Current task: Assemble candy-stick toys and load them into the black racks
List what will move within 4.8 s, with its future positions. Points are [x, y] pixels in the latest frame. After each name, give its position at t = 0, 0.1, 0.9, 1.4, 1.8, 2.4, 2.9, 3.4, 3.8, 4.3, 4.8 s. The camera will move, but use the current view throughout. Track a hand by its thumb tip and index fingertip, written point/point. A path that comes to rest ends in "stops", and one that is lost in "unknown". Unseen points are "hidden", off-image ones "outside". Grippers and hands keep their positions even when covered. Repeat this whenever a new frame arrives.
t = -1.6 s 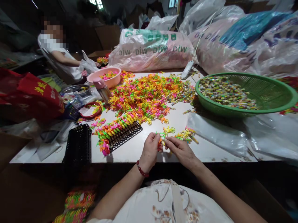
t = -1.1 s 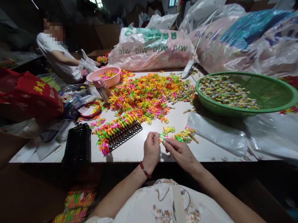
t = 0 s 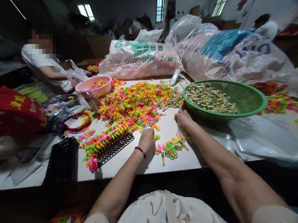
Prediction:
yellow-green toy bicycle: [156, 136] [154, 138] [152, 146] [152, 150] [154, 151] [154, 155] [176, 135] hidden hidden hidden hidden
wrapped candy stick: [179, 114] [176, 116] [158, 146] [157, 151] [159, 152] [155, 156] [181, 131] hidden hidden hidden hidden
orange toy bicycle with red wheel: hidden hidden hidden hidden hidden hidden hidden [146, 126] [149, 133] [167, 176] hidden
wrapped candy stick: hidden hidden hidden hidden hidden hidden hidden [161, 114] [164, 130] [156, 140] [181, 138]
left hand: [153, 138]/[155, 137] [151, 138]/[152, 138] [152, 142]/[148, 139] [148, 139]/[148, 144] [150, 140]/[150, 145] [152, 142]/[151, 148] [158, 132]/[161, 127] [145, 122]/[148, 126] [148, 134]/[147, 132] [151, 136]/[152, 136] [152, 150]/[153, 150]
right hand: [177, 118]/[176, 118] [175, 116]/[174, 117] [158, 146]/[156, 143] [156, 150]/[155, 149] [156, 152]/[156, 151] [156, 158]/[155, 159] [175, 129]/[174, 128] [164, 115]/[162, 114] [163, 131]/[161, 129] [156, 139]/[155, 136] [180, 139]/[179, 136]

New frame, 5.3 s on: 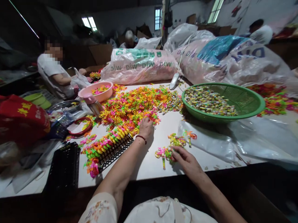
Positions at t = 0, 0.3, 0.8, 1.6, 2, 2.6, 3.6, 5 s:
wrapped candy stick: [171, 149] [171, 147] [163, 145] [168, 149] [165, 150] [163, 148] [162, 159] [167, 159]
pink and orange toy bicycle: [149, 121] [148, 126] [148, 136] [145, 129] [141, 129] [151, 143] [154, 153] [153, 152]
pink and green toy bicycle: hidden [152, 128] [152, 139] [146, 135] [147, 136] [157, 149] [158, 159] [159, 156]
left hand: [153, 124]/[154, 124] [146, 126]/[145, 129] [150, 142]/[147, 140] [148, 125]/[146, 125] [144, 128]/[139, 125] [153, 142]/[150, 137] [155, 151]/[155, 144] [155, 156]/[153, 150]
right hand: [173, 151]/[169, 148] [172, 150]/[168, 146] [164, 146]/[161, 144] [169, 150]/[166, 147] [165, 150]/[162, 147] [156, 155]/[155, 147] [157, 164]/[156, 165] [160, 162]/[158, 163]

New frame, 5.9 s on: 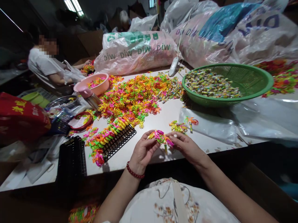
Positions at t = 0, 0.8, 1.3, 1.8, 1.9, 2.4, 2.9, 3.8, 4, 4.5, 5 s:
wrapped candy stick: [175, 136] [174, 142] [174, 143] [173, 136] [172, 135] [178, 140] [182, 146] [182, 146] [182, 146] [182, 147] [180, 146]
pink and orange toy bicycle: [156, 135] [161, 137] [163, 141] [162, 143] [162, 137] [161, 139] [164, 140] [163, 141] [162, 141] [163, 141] [162, 143]
pink and green toy bicycle: [166, 141] [165, 149] [168, 150] [166, 146] [164, 143] [166, 142] [169, 141] [168, 141] [167, 142] [168, 143] [167, 146]
left hand: [157, 139]/[154, 132] [163, 141]/[154, 130] [163, 147]/[164, 134] [159, 138]/[160, 135] [160, 140]/[162, 134] [159, 142]/[159, 137] [163, 150]/[166, 144] [164, 145]/[163, 139] [161, 142]/[163, 136] [158, 139]/[163, 140] [157, 141]/[160, 144]
right hand: [170, 137]/[166, 137] [163, 141]/[163, 144] [164, 144]/[162, 143] [165, 141]/[164, 140] [162, 139]/[162, 137] [167, 143]/[166, 136] [169, 145]/[169, 147] [169, 143]/[166, 142] [171, 144]/[167, 141] [171, 146]/[167, 141] [168, 148]/[166, 145]

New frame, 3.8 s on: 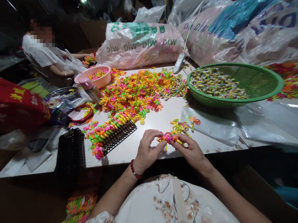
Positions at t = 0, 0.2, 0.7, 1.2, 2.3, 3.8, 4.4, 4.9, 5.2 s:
wrapped candy stick: [183, 144] [184, 145] [184, 145] [181, 145] [175, 147] [166, 152] [162, 119] [163, 136] [159, 140]
pink and orange toy bicycle: [164, 138] [163, 138] [165, 138] [164, 140] [164, 143] [157, 142] [141, 132] [146, 131] [144, 132]
pink and green toy bicycle: [170, 139] [169, 140] [170, 141] [169, 144] [169, 151] [161, 149] [155, 122] [162, 117] [162, 117]
left hand: [165, 142]/[165, 136] [163, 139]/[165, 133] [160, 136]/[164, 137] [159, 138]/[161, 141] [159, 141]/[163, 143] [153, 150]/[154, 145] [142, 140]/[142, 138] [144, 133]/[142, 131] [142, 137]/[143, 132]
right hand: [171, 141]/[168, 139] [172, 142]/[169, 138] [172, 143]/[169, 139] [169, 146]/[167, 143] [171, 151]/[170, 150] [160, 145]/[163, 147] [155, 120]/[157, 122] [157, 136]/[158, 134] [154, 141]/[153, 138]

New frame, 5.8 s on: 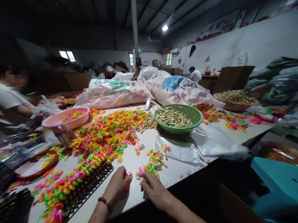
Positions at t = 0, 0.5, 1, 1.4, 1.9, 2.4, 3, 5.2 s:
wrapped candy stick: [142, 179] [141, 177] [140, 184] [140, 184] [136, 181] [139, 183] [137, 183] [137, 189]
pink and orange toy bicycle: [128, 181] [133, 185] [134, 188] [134, 190] [134, 187] [133, 185] [133, 189] [134, 189]
left hand: [129, 174]/[127, 174] [130, 172]/[131, 176] [129, 170]/[131, 178] [131, 170]/[131, 178] [131, 171]/[130, 177] [133, 175]/[131, 177] [134, 173]/[138, 180] unknown
right hand: [142, 181]/[139, 177] [140, 180]/[138, 176] [137, 185]/[137, 182] [137, 187]/[137, 184] [137, 185]/[138, 181] [136, 184]/[137, 180] [140, 187]/[136, 183] [139, 192]/[135, 195]

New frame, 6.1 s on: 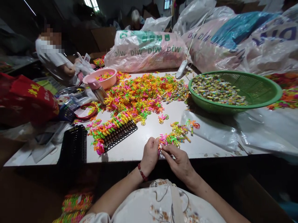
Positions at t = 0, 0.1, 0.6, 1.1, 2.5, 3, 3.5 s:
wrapped candy stick: [163, 151] [163, 148] [183, 121] hidden hidden hidden hidden
pink and orange toy bicycle: [160, 147] [160, 145] [178, 126] hidden hidden hidden hidden
pink and green toy bicycle: [163, 118] [163, 118] [165, 116] [153, 123] [159, 140] [159, 144] [177, 125]
wrapped candy stick: hidden hidden hidden [169, 99] [162, 138] [162, 144] [184, 125]
left hand: [158, 139]/[157, 147] [159, 138]/[158, 145] [166, 119]/[165, 119] [157, 124]/[153, 124] [155, 130]/[154, 135] [155, 133]/[155, 138] [162, 119]/[163, 116]
right hand: [163, 152]/[159, 153] [164, 151]/[160, 150] [180, 120]/[179, 117] [165, 104]/[166, 103] [162, 139]/[161, 141] [161, 144]/[161, 151] [180, 124]/[179, 124]

